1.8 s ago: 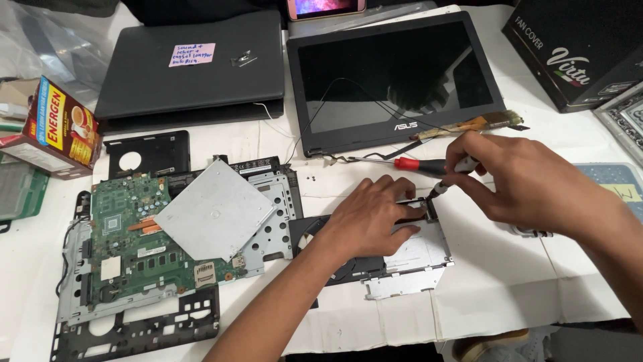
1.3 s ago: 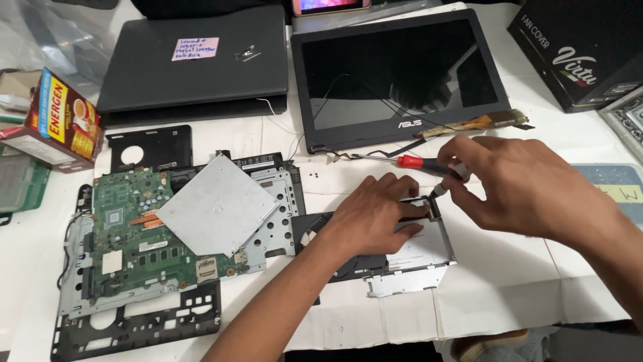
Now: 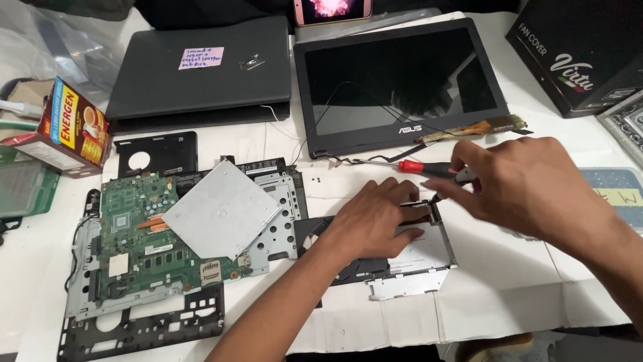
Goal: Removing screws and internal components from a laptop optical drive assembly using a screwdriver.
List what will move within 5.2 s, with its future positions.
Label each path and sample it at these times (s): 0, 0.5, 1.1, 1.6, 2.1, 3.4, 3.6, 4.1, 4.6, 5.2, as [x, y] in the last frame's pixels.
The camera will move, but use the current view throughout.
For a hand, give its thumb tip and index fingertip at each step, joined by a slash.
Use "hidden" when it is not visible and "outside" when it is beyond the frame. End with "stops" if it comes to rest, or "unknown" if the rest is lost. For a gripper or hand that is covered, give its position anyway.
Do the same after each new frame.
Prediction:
black and silver precision screwdriver: [460, 179] [453, 183] [459, 180] [452, 180] [461, 179] [457, 180] [461, 183] [457, 178] [448, 185] [458, 183]
left hand: [421, 236]/[423, 216] [421, 232]/[421, 219] [422, 234]/[424, 216] [424, 233]/[417, 204] [424, 233]/[424, 217] [423, 234]/[422, 216] [423, 233]/[416, 200] [423, 233]/[420, 214] [422, 234]/[423, 218] [421, 232]/[420, 210]
right hand: [433, 189]/[467, 165] [421, 192]/[459, 184] [457, 187]/[453, 168] [440, 199]/[440, 178] [434, 190]/[460, 168] [451, 191]/[450, 163] [441, 185]/[461, 172] [446, 182]/[452, 165] [444, 191]/[441, 172] [445, 183]/[453, 167]

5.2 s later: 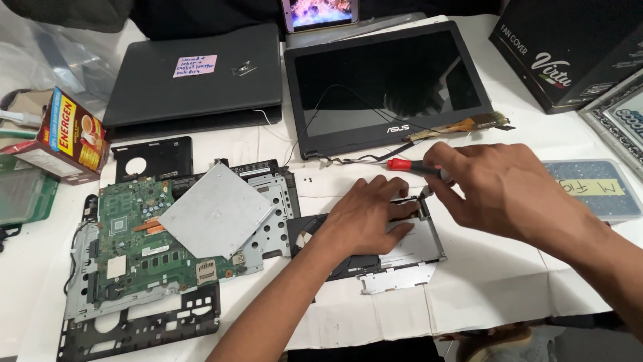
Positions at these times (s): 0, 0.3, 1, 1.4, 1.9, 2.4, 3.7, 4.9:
black and silver precision screwdriver: [442, 177] [432, 182] [446, 173] [449, 167] [453, 166] [453, 166] [451, 175] [455, 171]
left hand: [410, 227]/[409, 205] [411, 229]/[411, 217] [410, 228]/[410, 212] [411, 228]/[413, 212] [411, 227]/[412, 219] [411, 227]/[412, 220] [412, 229]/[413, 216] [412, 225]/[417, 211]
right hand: [429, 177]/[437, 162] [432, 186]/[422, 166] [432, 168]/[448, 157] [438, 164]/[448, 149] [441, 162]/[451, 148] [443, 162]/[451, 148] [445, 185]/[440, 170] [452, 182]/[453, 161]

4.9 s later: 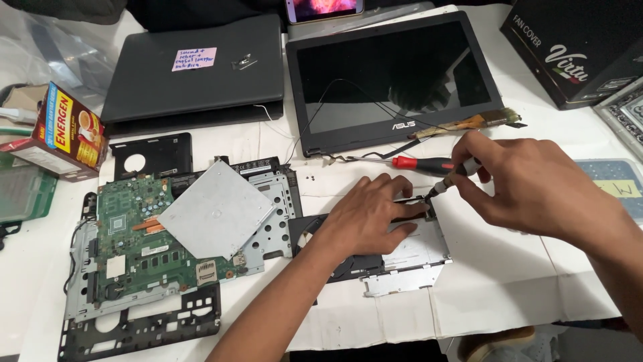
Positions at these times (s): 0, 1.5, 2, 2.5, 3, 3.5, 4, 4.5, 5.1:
black and silver precision screwdriver: [462, 171] [469, 171] [468, 171] [469, 170] [457, 178] [443, 168] [441, 170] [449, 166] [451, 170]
left hand: [417, 226]/[422, 211] [416, 228]/[419, 221] stops
right hand: [460, 183]/[461, 161] [464, 183]/[464, 163] [464, 181]/[463, 165] [464, 181]/[464, 162] [436, 187]/[461, 168] [433, 178]/[430, 150] [434, 180]/[429, 139] [432, 168]/[445, 156] [447, 178]/[451, 164]

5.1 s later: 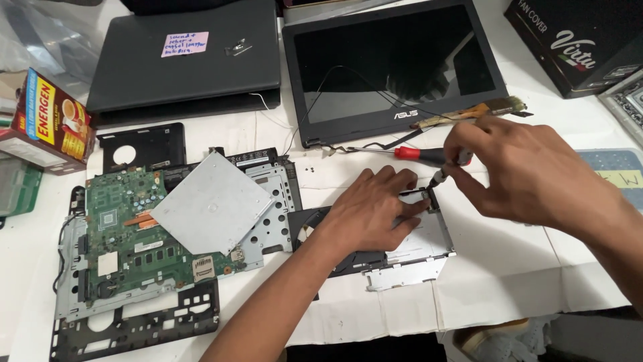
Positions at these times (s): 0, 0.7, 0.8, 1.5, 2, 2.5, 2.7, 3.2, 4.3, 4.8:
black and silver precision screwdriver: [457, 162] [461, 167] [456, 167] [534, 206] [526, 236] [531, 238] [531, 237] [551, 272] [563, 301] [544, 301]
laptop optical drive assembly: [386, 246] [386, 247] [386, 247] [382, 246] [382, 245] [385, 245] [384, 245] [369, 247] [419, 257] [414, 260]
left hand: [418, 223]/[420, 214] [418, 223]/[422, 213] [418, 225]/[423, 213] [418, 222]/[423, 196] [420, 223]/[422, 194] [437, 213]/[421, 191] [435, 212]/[421, 190] [392, 190]/[386, 165] [337, 235]/[343, 239] [381, 299]/[353, 263]
right hand: [452, 170]/[457, 155] [454, 179]/[442, 160] [459, 182]/[440, 156] [563, 189]/[580, 186] [559, 232]/[570, 239] [566, 236]/[579, 243] [568, 234]/[577, 243] [557, 225]/[555, 244] [530, 272]/[510, 270] [515, 280]/[506, 268]

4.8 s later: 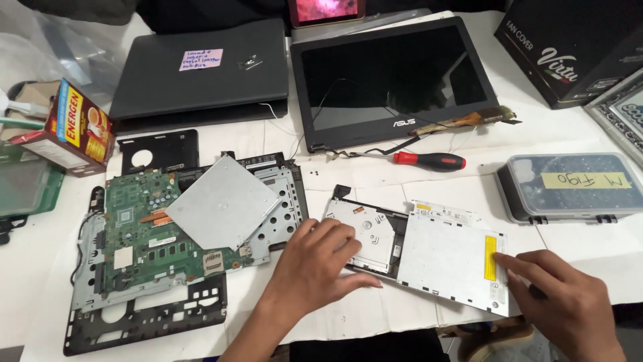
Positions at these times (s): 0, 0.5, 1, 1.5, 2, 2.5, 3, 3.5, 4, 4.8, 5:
black and silver precision screwdriver: [537, 292] [548, 290] [505, 305] [524, 296] [498, 263] [502, 267] [505, 268] [548, 273] [527, 150] [422, 179] [421, 180]
laptop optical drive assembly: [412, 251] [411, 251] [395, 245] [402, 239] [402, 236] [402, 238] [404, 238] [416, 239] stops
left hand: [381, 285]/[354, 253] [364, 250]/[339, 205] [366, 246]/[344, 205] [382, 279]/[367, 203] [394, 279]/[383, 213] [390, 285]/[382, 215] [383, 222]/[379, 223] [383, 228]/[382, 225] [383, 223]/[378, 218] [388, 237]/[378, 223] [381, 225]/[377, 226]
right hand: [510, 273]/[500, 261] [516, 284]/[512, 261] [465, 302]/[483, 251] [487, 299]/[491, 255] [454, 279]/[480, 219] [464, 280]/[479, 229] [468, 277]/[485, 229] [544, 282]/[502, 260] [560, 135]/[535, 138] [414, 144]/[417, 179] [422, 144]/[418, 175]

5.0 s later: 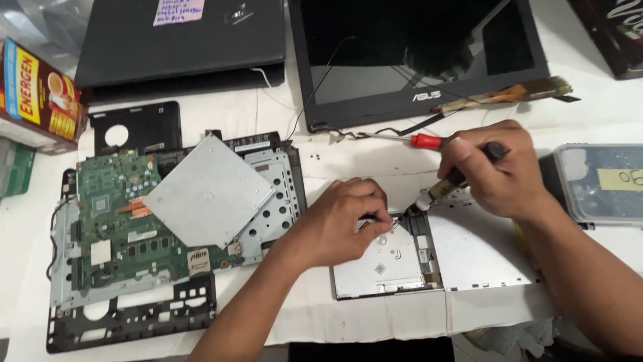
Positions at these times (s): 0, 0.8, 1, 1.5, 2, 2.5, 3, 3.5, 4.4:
black and silver precision screwdriver: [446, 185] [440, 186] [444, 186] [444, 185] [445, 186] [449, 187] [455, 181] [464, 178] [477, 172]
left hand: [391, 229]/[386, 228] [371, 209]/[386, 215] [380, 221]/[389, 215] [383, 227]/[391, 218] [385, 227]/[392, 223] [395, 232]/[395, 227] [393, 226]/[390, 220] [374, 228]/[383, 225] [358, 233]/[374, 232]
right hand: [452, 141]/[442, 176] [447, 137]/[436, 172] [453, 135]/[441, 170] [451, 135]/[440, 170] [452, 135]/[441, 172] [458, 135]/[445, 175] [472, 128]/[452, 166] [486, 122]/[461, 161] [506, 111]/[470, 154]

